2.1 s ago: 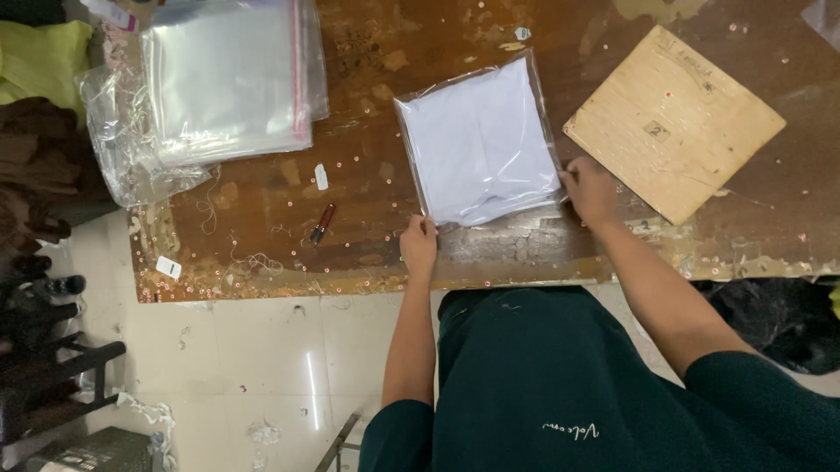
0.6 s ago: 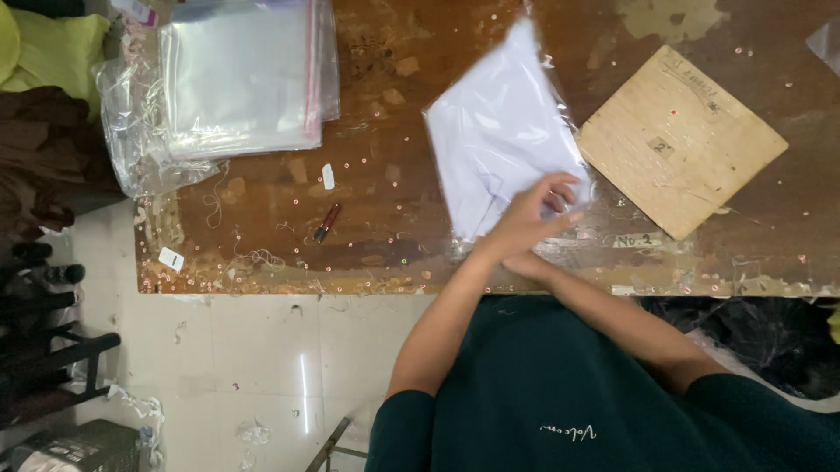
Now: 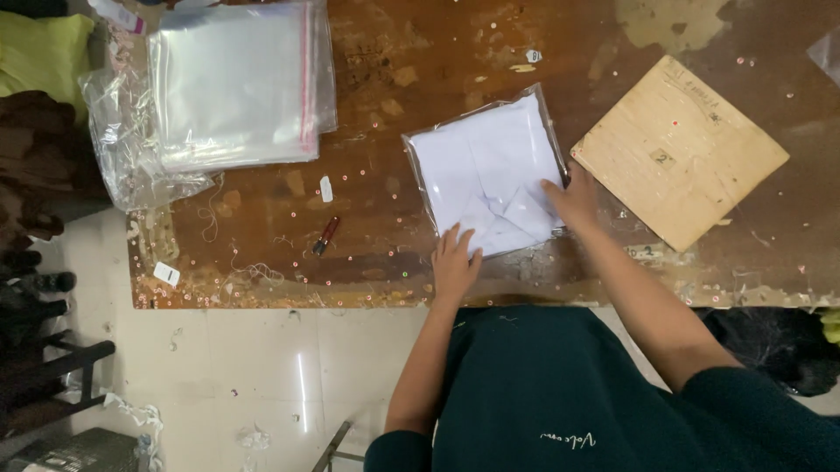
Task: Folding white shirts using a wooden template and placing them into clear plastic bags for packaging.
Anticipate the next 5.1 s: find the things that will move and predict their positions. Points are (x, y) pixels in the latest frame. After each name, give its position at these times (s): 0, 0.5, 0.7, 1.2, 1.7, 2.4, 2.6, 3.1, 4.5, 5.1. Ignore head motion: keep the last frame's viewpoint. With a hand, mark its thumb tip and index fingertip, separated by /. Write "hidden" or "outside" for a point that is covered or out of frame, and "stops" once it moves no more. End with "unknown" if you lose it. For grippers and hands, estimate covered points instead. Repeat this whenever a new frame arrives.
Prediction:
folded white shirt in clear plastic bag: (487, 177) (465, 65) hidden hidden hidden hidden hidden hidden hidden hidden
left hand: (479, 252)/(473, 233) (481, 210)/(482, 200) (487, 202)/(490, 193) (506, 247)/(503, 227) (542, 295)/(546, 261) (564, 471)/(580, 463) outside outside outside outside
right hand: (540, 184)/(564, 168) (510, 47)/(513, 50) outside (539, 197)/(535, 187) (554, 275)/(551, 260) outside/(582, 470) outside outside outside outside

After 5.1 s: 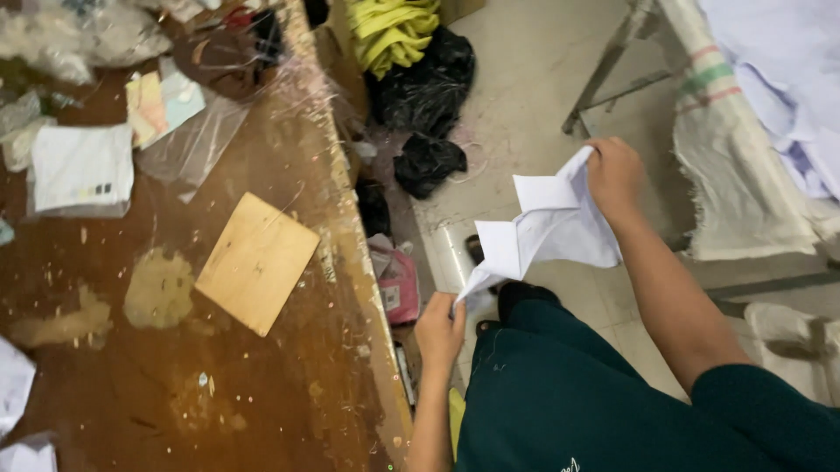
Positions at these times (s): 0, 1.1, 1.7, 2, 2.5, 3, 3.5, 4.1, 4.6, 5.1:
white collared shirt: (551, 229) (294, 383) (309, 385) (304, 384) (299, 391) (297, 390) (305, 383) stops
left hand: (459, 300)/(458, 303) outside outside outside outside outside outside (311, 469)/outside (329, 461)/outside (339, 451)/(329, 463)
right hand: (594, 150)/(588, 145) (287, 423)/(261, 436) (334, 347)/(317, 333) (333, 348)/(317, 332) (335, 348)/(316, 332) (334, 349)/(318, 332) (309, 367)/(295, 350) (296, 377)/(280, 367) (255, 262)/(251, 243) (257, 238)/(253, 242)

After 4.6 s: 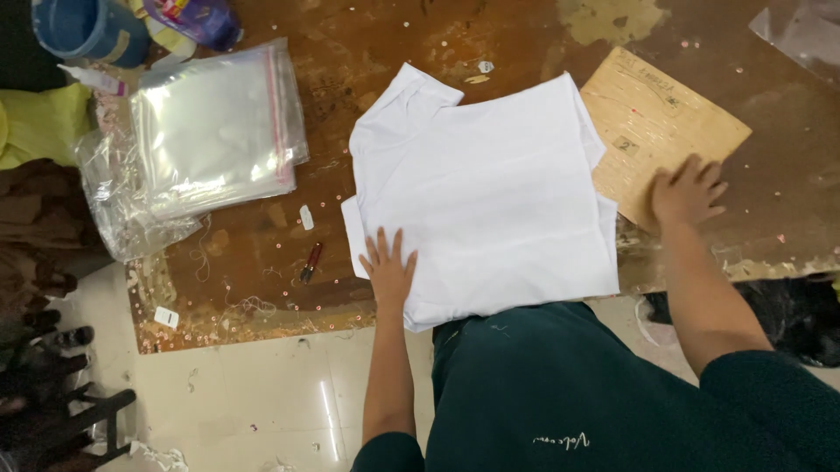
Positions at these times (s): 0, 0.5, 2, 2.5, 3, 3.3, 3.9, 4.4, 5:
square wooden template board: (659, 136) (659, 136) hidden (409, 233) (399, 223) (401, 221) (406, 218) stops
left hand: (414, 252)/(397, 229) (421, 260)/(407, 242) (414, 248)/(395, 230) (347, 266)/(340, 257) (344, 259)/(338, 258) (344, 258)/(339, 256) (346, 255)/(340, 253) (340, 266)/(337, 270) (419, 319)/(420, 309)
right hand: (662, 167)/(689, 155) (674, 135)/(668, 127) unknown

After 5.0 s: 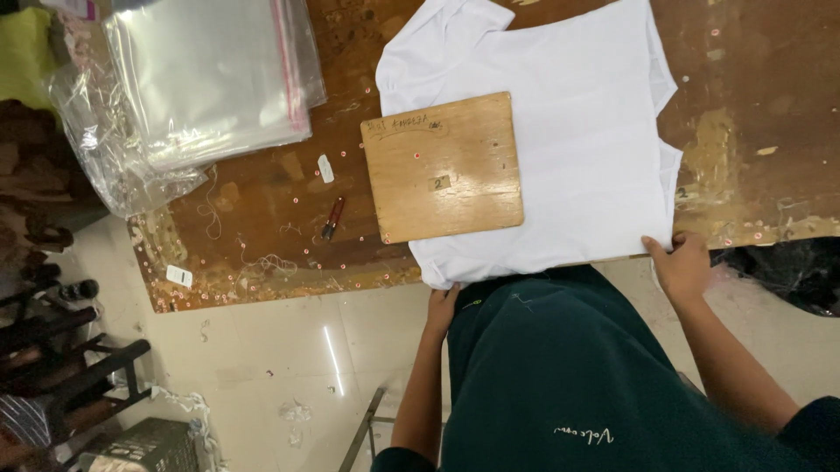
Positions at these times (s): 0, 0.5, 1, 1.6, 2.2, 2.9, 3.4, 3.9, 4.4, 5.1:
white collared shirt: (532, 144) (539, 138) (541, 129) (538, 118) (537, 124) (536, 121) (536, 122) (536, 119) stops
left hand: (457, 282)/(454, 270) (439, 238)/(444, 248) (429, 186)/(438, 190) (434, 192)/(441, 182) (479, 226)/(476, 199) (483, 225)/(478, 198) (483, 224)/(478, 198) (482, 181)/(484, 158) (450, 124)/(446, 104) (398, 71)/(395, 65)
right hand: (646, 236)/(673, 247) (672, 216)/(682, 202) (665, 168)/(658, 163) (616, 172)/(641, 150) (625, 196)/(667, 172) (549, 172)/(550, 172) (739, 127)/(761, 115) (510, 180)/(499, 159) (555, 106)/(558, 72) (614, 36)/(615, 26)

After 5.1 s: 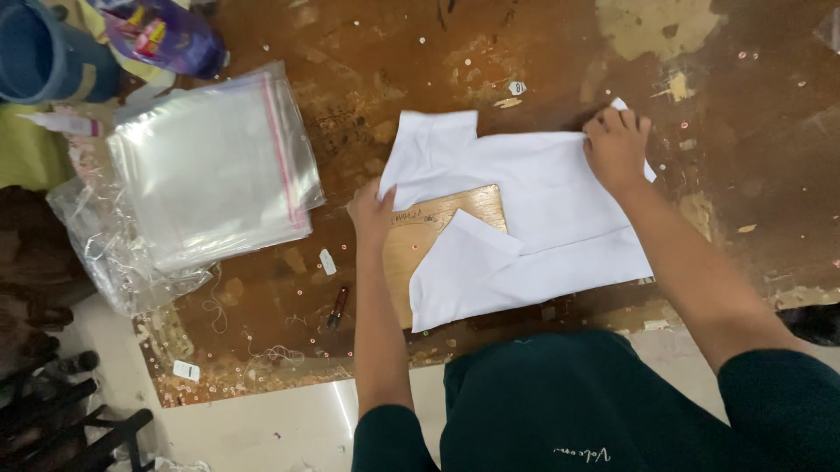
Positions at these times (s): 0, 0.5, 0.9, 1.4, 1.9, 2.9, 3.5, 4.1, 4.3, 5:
white collared shirt: (522, 216) (526, 249) (523, 252) (519, 245) (521, 253) (525, 249) (525, 249) (517, 243) (513, 237) (456, 276)
left hand: (394, 188)/(390, 181) (411, 275)/(410, 268) (414, 257)/(406, 256) (423, 217)/(415, 211) (448, 298)/(452, 295) (424, 240)/(398, 218) (506, 267)/(494, 248) (651, 293)/(648, 264) (656, 293)/(654, 263) (480, 335)/(491, 322)
right hand: (592, 143)/(592, 136) (626, 207)/(623, 205) (596, 197)/(596, 188) (480, 193)/(488, 180) (528, 258)/(508, 244) (594, 219)/(621, 184) (603, 218)/(631, 184) (623, 179)/(625, 151) (622, 172)/(630, 155) (439, 217)/(436, 227)

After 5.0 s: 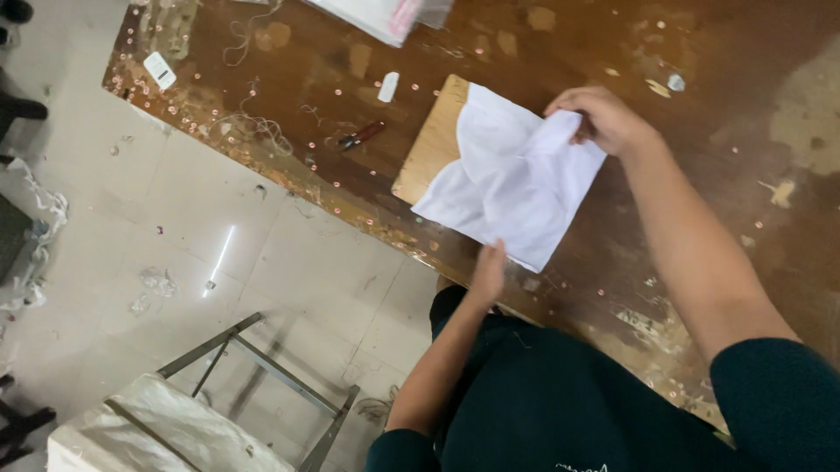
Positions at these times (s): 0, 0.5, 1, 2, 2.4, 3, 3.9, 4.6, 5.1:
white collared shirt: (512, 181) (488, 174) (494, 168) (559, 200) (554, 193) (557, 198) (568, 189) (567, 183) (574, 186)
square wooden template board: (479, 168) (479, 168) (476, 167) (553, 205) (549, 197) (555, 201) (549, 202) (587, 280) (734, 303)
left hand: (499, 239)/(510, 240) (417, 200)/(423, 202) (418, 206)/(406, 208) (492, 281)/(504, 273) (507, 262)/(497, 252) (514, 260)/(507, 247) (548, 190)/(553, 162) (564, 171)/(566, 140) (569, 213)/(566, 182)
right hand: (560, 108)/(548, 116) (483, 102)/(484, 100) (502, 106)/(511, 91) (647, 213)/(632, 206) (626, 221)/(637, 211) (633, 217)/(630, 216) (583, 266)/(579, 270) (623, 331)/(615, 333) (759, 376)/(757, 369)

